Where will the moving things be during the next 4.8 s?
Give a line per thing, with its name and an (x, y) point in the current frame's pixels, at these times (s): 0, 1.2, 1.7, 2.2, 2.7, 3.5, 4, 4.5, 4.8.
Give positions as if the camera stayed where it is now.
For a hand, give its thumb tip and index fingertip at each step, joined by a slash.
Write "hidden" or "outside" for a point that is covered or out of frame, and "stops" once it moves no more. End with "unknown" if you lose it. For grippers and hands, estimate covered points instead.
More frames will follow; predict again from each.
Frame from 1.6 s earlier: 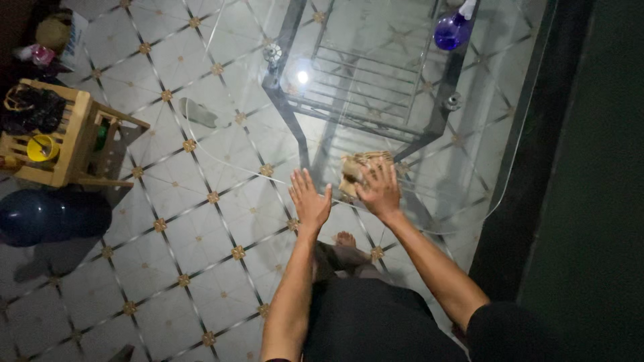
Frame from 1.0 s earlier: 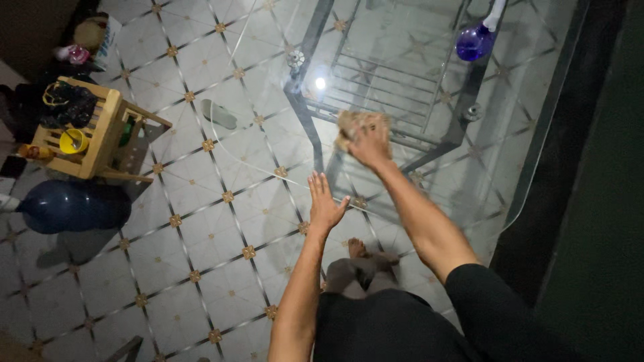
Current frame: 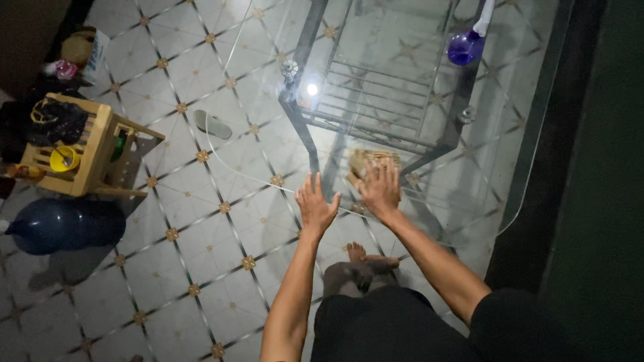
tan folded cleaning cloth: (373, 169) (346, 140) (391, 120) (349, 143) (396, 103) (368, 123) (364, 160) (381, 127) (380, 167)
left hand: (340, 195)/(316, 172) (348, 189)/(319, 164) (348, 188)/(318, 162) (348, 189)/(320, 162) stops
right hand: (358, 182)/(367, 158) (340, 158)/(340, 135) (374, 131)/(387, 110) (342, 162)/(342, 139) (379, 114)/(394, 95) (355, 137)/(362, 114) (352, 176)/(356, 153) (367, 141)/(375, 119) (365, 184)/(372, 162)

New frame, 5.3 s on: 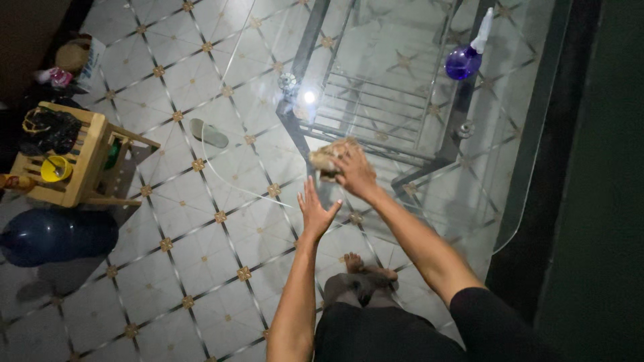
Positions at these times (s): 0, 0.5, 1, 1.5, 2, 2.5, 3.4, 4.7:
tan folded cleaning cloth: (336, 160) (359, 135) (348, 175) (361, 140) (349, 172) (348, 141) (353, 181) (310, 162)
left hand: (341, 203)/(309, 178) (338, 201)/(314, 179) (348, 205)/(311, 179) (350, 207)/(317, 181) (349, 208)/(317, 180) (350, 207)/(317, 180) (341, 204)/(314, 180) (287, 188)/(282, 173)
right hand: (336, 179)/(331, 156) (339, 148)/(350, 127) (345, 197)/(343, 178) (340, 151)/(353, 130) (339, 190)/(341, 170) (329, 147)/(340, 127) (336, 193)/(342, 172) (298, 176)/(300, 153)

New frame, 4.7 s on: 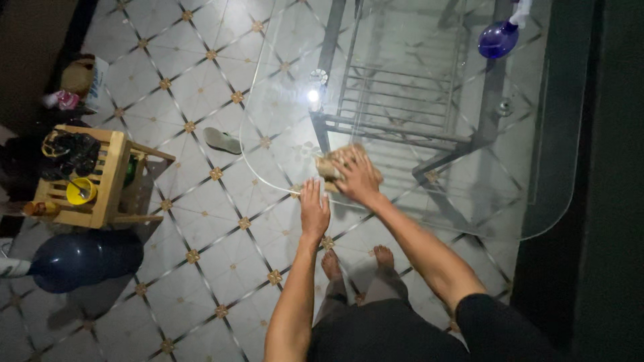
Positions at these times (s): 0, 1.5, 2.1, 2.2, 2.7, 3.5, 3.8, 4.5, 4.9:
tan folded cleaning cloth: (345, 167) (368, 154) (331, 162) (341, 149) (345, 134) (352, 133) (323, 145) (340, 139) (313, 155)
left hand: (325, 196)/(317, 181) (314, 198)/(304, 181) (322, 199)/(289, 175) (322, 200)/(289, 175) (323, 202)/(290, 177) (323, 203)/(292, 178) (324, 203)/(291, 178) (325, 204)/(284, 179) (326, 202)/(281, 178)
right hand: (335, 182)/(334, 159) (351, 163)/(364, 143) (327, 179)/(324, 158) (330, 164)/(334, 143) (326, 138)/(338, 119) (333, 139)/(346, 119) (306, 153)/(314, 139) (321, 145)/(333, 124) (304, 175)/(302, 152)

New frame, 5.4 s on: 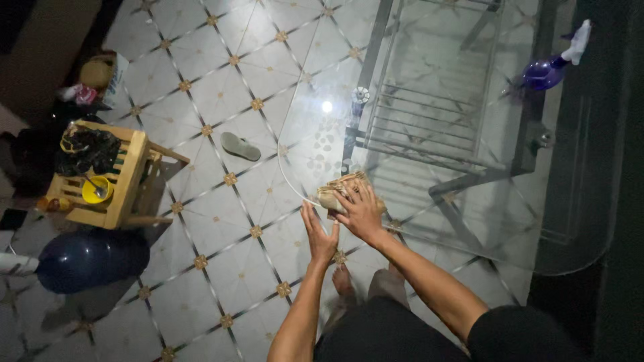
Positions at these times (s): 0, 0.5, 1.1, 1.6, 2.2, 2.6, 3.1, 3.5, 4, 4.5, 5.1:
tan folded cleaning cloth: (347, 194) (316, 188) (363, 162) (331, 170) (356, 157) (335, 181) (341, 134) (353, 156) (315, 156) (352, 147) (315, 164)
left hand: (337, 222)/(308, 203) (311, 211)/(291, 203) (314, 191)/(284, 185) (319, 190)/(287, 184) (316, 193)/(284, 187) stops
right hand: (333, 216)/(335, 191) (308, 212)/(302, 189) (346, 171)/(353, 152) (325, 189)/(320, 168) (340, 168)/(348, 147) (325, 198)/(326, 174) (327, 144)/(338, 117) (339, 165)/(351, 141) (313, 175)/(305, 154) (337, 159)/(345, 139) (313, 182)/(305, 161)

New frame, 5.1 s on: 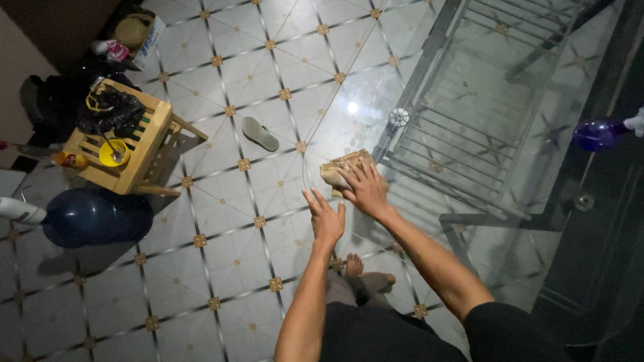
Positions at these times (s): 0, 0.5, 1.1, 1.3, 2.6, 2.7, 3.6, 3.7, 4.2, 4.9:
tan folded cleaning cloth: (350, 173) (380, 153) (349, 184) (347, 170) (365, 158) (364, 153) (320, 167) (318, 157) (364, 139) (317, 166)
left hand: (342, 203)/(310, 189) (345, 203)/(313, 189) (345, 203)/(313, 189) (344, 203)/(314, 190) (347, 206)/(319, 192) (345, 204)/(322, 190) stops
right hand: (343, 191)/(340, 168) (365, 163)/(373, 144) (347, 202)/(343, 184) (343, 187)/(337, 167) (358, 175)/(356, 153) (356, 170)/(357, 148) (319, 181)/(312, 165) (314, 174)/(309, 155) (351, 149)/(355, 130) (315, 182)/(306, 166)

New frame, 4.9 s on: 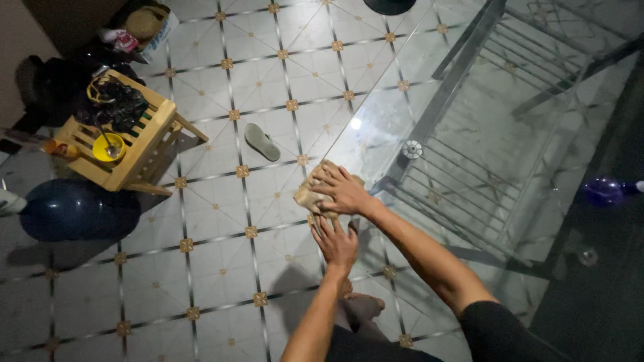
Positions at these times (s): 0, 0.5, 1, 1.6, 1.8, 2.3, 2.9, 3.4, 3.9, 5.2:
tan folded cleaning cloth: (324, 190) (351, 134) (343, 176) (371, 159) (345, 165) (386, 198) (356, 192) (388, 187) (331, 180) (371, 170)
left hand: (351, 226)/(331, 213) (351, 224)/(336, 210) (349, 223)/(335, 210) (347, 223)/(334, 208) (347, 225)/(334, 208) (339, 223)/(320, 211) (341, 225)/(324, 211) (348, 226)/(324, 210) (307, 221)/(299, 209) (340, 224)/(326, 205)
right hand: (321, 206)/(313, 189) (338, 143)/(345, 126) (341, 192)/(335, 174) (356, 164)/(364, 145) (337, 178)/(336, 157) (375, 207)/(383, 188) (344, 202)/(348, 186) (370, 184)/(385, 168) (315, 200)/(313, 180) (355, 177)/(361, 154)

